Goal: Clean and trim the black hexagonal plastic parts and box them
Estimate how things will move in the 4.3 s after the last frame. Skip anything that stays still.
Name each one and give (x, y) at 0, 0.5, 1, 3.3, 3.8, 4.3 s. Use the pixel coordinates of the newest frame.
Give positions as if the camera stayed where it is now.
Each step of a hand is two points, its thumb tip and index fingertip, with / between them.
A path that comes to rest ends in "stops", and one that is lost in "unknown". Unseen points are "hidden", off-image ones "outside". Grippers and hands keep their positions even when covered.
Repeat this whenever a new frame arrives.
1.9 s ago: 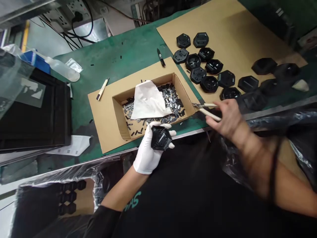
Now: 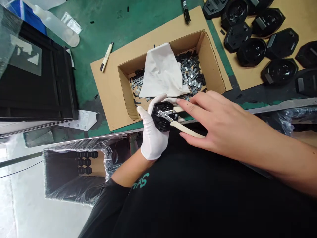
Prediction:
black hexagonal plastic part: (164, 116) (158, 109) (132, 93) (157, 118) (169, 111) (179, 123)
cream-handled cutting pliers: (176, 119) (231, 77) (238, 91) stops
left hand: (137, 103)/(165, 97) (141, 91)/(159, 90) (133, 82)/(139, 84) unknown
right hand: (180, 132)/(173, 105) (225, 97)/(226, 69) (222, 75)/(227, 62) (155, 131)/(143, 112) (167, 123)/(155, 100) (181, 113)/(168, 116)

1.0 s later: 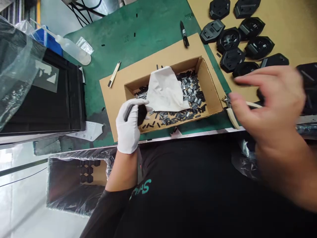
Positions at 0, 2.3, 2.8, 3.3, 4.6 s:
black hexagonal plastic part: (138, 114) (160, 137) (171, 131) (180, 142) (176, 137)
right hand: (219, 99)/(223, 86) (159, 150)/(148, 131) (169, 146)/(158, 121) (181, 140)/(170, 138) (185, 153)/(165, 129)

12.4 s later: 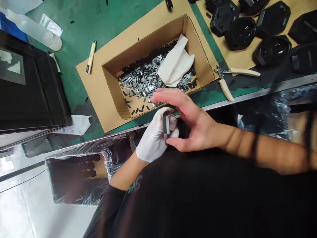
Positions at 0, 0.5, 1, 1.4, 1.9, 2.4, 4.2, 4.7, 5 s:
black hexagonal plastic part: (166, 128) (168, 128) (172, 125) (166, 121) (163, 122) (145, 129) hidden hidden hidden
right hand: (166, 140)/(151, 104) (171, 150)/(148, 121) (174, 128)/(146, 117) (172, 127)/(143, 106) (175, 138)/(143, 111) (170, 133)/(150, 128) (126, 122)/(129, 126) outside outside

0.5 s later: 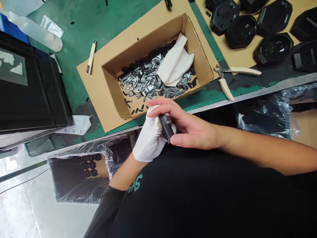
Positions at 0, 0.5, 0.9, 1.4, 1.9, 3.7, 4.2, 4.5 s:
black hexagonal plastic part: (166, 128) (169, 124) (164, 121) (161, 122) (143, 129) hidden hidden hidden
right hand: (169, 150)/(147, 120) (172, 128)/(144, 117) (170, 127)/(142, 106) (174, 138)/(141, 110) (169, 132)/(148, 128) (125, 121)/(128, 125) outside outside

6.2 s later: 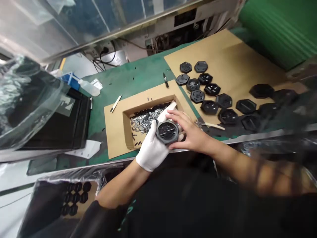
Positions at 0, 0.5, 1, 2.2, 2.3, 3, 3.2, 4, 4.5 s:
cream-handled cutting pliers: (206, 126) (206, 126) (206, 126) (168, 154) (167, 153) (161, 155) (158, 151) (141, 138) (140, 137)
black hexagonal plastic part: (167, 132) (152, 150) (159, 149) (157, 150) (157, 151) (153, 153) (150, 149) (137, 138) (137, 138)
left hand: (156, 118)/(173, 114) (142, 139)/(156, 132) (154, 151)/(165, 147) (143, 136)/(160, 138) (142, 137)/(161, 138) (140, 137)/(159, 138) (135, 132)/(155, 136) (128, 126)/(143, 126) (128, 126)/(144, 124)
right hand: (167, 150)/(164, 117) (153, 168)/(148, 136) (156, 152)/(164, 153) (174, 160)/(166, 144) (171, 159)/(164, 143) (167, 163)/(158, 141) (158, 161)/(157, 140) (146, 147)/(142, 128) (147, 147)/(141, 128)

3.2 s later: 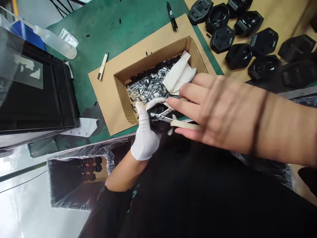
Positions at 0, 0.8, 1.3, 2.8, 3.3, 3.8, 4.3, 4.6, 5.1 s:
cream-handled cutting pliers: (172, 120) (144, 104) (144, 100) (227, 82) (215, 85) stops
white wiping cloth: (179, 75) (179, 75) (179, 75) (179, 75) (173, 78) (167, 68) (150, 94) (147, 98) (170, 87)
black hexagonal plastic part: (160, 118) (141, 107) (141, 107) (147, 117) (150, 116) (146, 120) (149, 118) (151, 117) (130, 112)
left hand: (134, 96)/(164, 100) (122, 90)/(144, 88) (122, 89)/(146, 86) (124, 94)/(161, 91) (130, 96)/(159, 97) (128, 102)/(160, 109) unknown
right hand: (172, 132)/(167, 106) (153, 117)/(143, 91) (153, 117)/(142, 92) (224, 90)/(234, 68) (175, 80)/(175, 82) (171, 70)/(167, 69) (153, 111)/(143, 117) (154, 111)/(145, 118) (177, 69)/(174, 73)

